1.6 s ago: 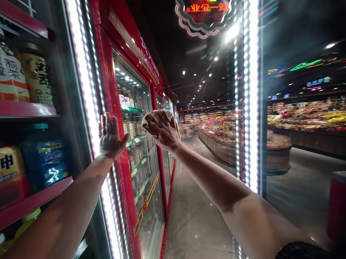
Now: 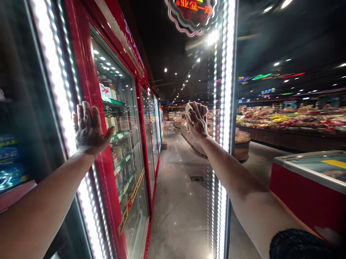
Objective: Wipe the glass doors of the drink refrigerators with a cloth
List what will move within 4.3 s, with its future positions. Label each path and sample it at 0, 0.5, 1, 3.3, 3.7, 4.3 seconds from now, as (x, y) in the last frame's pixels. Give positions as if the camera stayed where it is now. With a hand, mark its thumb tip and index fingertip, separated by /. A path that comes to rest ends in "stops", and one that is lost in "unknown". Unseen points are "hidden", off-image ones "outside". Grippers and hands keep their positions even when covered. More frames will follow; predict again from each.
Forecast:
beige cleaning cloth: (196, 114) (203, 115) (210, 116) (203, 113) (190, 115) (185, 111)
right hand: (186, 118)/(184, 107) (198, 117)/(193, 108) (205, 120)/(202, 109) (194, 120)/(191, 109) (182, 123)/(178, 111) (175, 117)/(172, 104)

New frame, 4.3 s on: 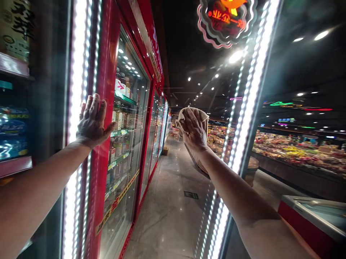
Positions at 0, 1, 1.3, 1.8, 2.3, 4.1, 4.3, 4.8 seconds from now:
beige cleaning cloth: (192, 122) (163, 120) (157, 118) (143, 115) (123, 122) (109, 103) (98, 109) (122, 103)
left hand: (115, 123)/(106, 99) (122, 133)/(103, 100) (123, 135)/(106, 100) (122, 135)/(104, 100) (121, 139)/(103, 100) (116, 68)/(101, 59) (117, 71)/(101, 60) (115, 75)/(101, 63)
right hand: (181, 126)/(181, 112) (151, 128)/(150, 112) (144, 127)/(142, 110) (133, 127)/(124, 110) (118, 129)/(106, 116) (96, 113)/(87, 98) (90, 117)/(79, 104) (110, 112)/(102, 98)

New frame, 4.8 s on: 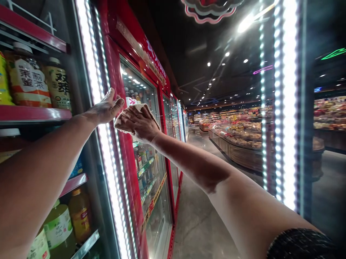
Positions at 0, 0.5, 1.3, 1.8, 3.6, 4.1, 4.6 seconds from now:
beige cleaning cloth: (136, 118) (146, 111) (167, 110) (185, 113) (232, 113) (244, 116) (249, 107)
left hand: (124, 97)/(113, 91) (127, 116)/(117, 96) (136, 132)/(118, 95) (136, 125)/(118, 97) unknown
right hand: (128, 128)/(119, 119) (138, 123)/(130, 113) (156, 124)/(148, 113) (174, 125)/(166, 111) (220, 121)/(215, 109) (234, 118)/(232, 106) (237, 111)/(234, 99)

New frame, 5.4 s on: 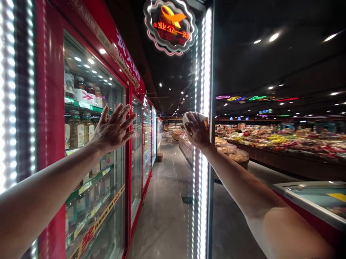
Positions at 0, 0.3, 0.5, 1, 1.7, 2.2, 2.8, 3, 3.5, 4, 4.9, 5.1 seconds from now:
beige cleaning cloth: (195, 122) (204, 118) (205, 116) (200, 101) (190, 111) (187, 110) (180, 102) (169, 107) (164, 104) (157, 102) (134, 97) (126, 96)
left hand: (133, 131)/(137, 114) (133, 131)/(137, 114) (133, 131)/(137, 113) (133, 131)/(138, 114) (133, 131)/(139, 114) (132, 131)/(137, 114) (130, 130)/(136, 116) (126, 126)/(129, 112) (120, 125)/(123, 109) (109, 122)/(108, 103) (94, 121)/(94, 101) (87, 120)/(88, 101)
right hand: (185, 128)/(184, 117) (193, 120)/(193, 110) (194, 118)/(194, 108) (188, 103)/(192, 94) (180, 117)/(177, 108) (177, 117)/(173, 108) (168, 106)/(166, 97) (158, 117)/(153, 109) (152, 113)/(146, 102) (143, 112)/(139, 100) (119, 109)/(112, 96) (108, 101)/(105, 89)

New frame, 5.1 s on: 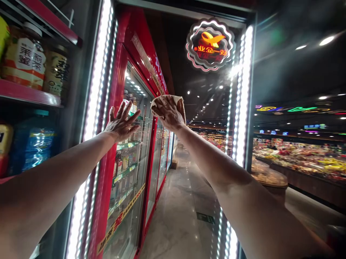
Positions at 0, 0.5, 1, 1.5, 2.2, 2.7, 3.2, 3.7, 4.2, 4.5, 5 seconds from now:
beige cleaning cloth: (168, 108) (157, 109) (146, 107) (137, 111) (124, 109) (128, 103) (132, 98) (145, 97) (158, 103) (161, 110) (180, 112)
left hand: (140, 125)/(140, 111) (136, 125)/(136, 109) (130, 129)/(125, 106) (118, 130)/(113, 104) (110, 131)/(102, 96) (110, 131)/(101, 95) (114, 133)/(110, 98) (125, 129)/(118, 100) (126, 129)/(119, 100) stops
right hand: (156, 112)/(153, 102) (147, 114)/(143, 103) (136, 116)/(129, 104) (126, 123)/(117, 115) (113, 118)/(107, 106) unknown

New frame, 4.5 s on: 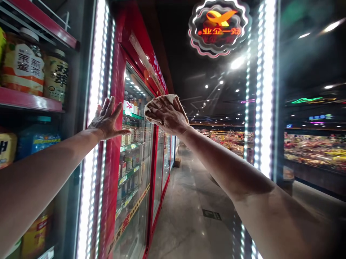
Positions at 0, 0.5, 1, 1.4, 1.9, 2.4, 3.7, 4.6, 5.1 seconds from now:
beige cleaning cloth: (165, 109) (186, 111) (194, 113) (208, 118) (220, 123) (225, 125) (228, 115) (208, 115) (203, 118)
left hand: (130, 131)/(121, 101) (132, 131)/(122, 102) (133, 130)/(123, 102) (136, 126)/(123, 103) (136, 124)/(125, 103) unknown
right hand: (153, 118)/(148, 106) (172, 117)/(169, 105) (178, 119)/(176, 106) (193, 123)/(190, 112) (208, 127)/(206, 117) (217, 129)/(216, 117) (218, 116)/(213, 109) (200, 118)/(194, 113) (194, 126)/(189, 119)

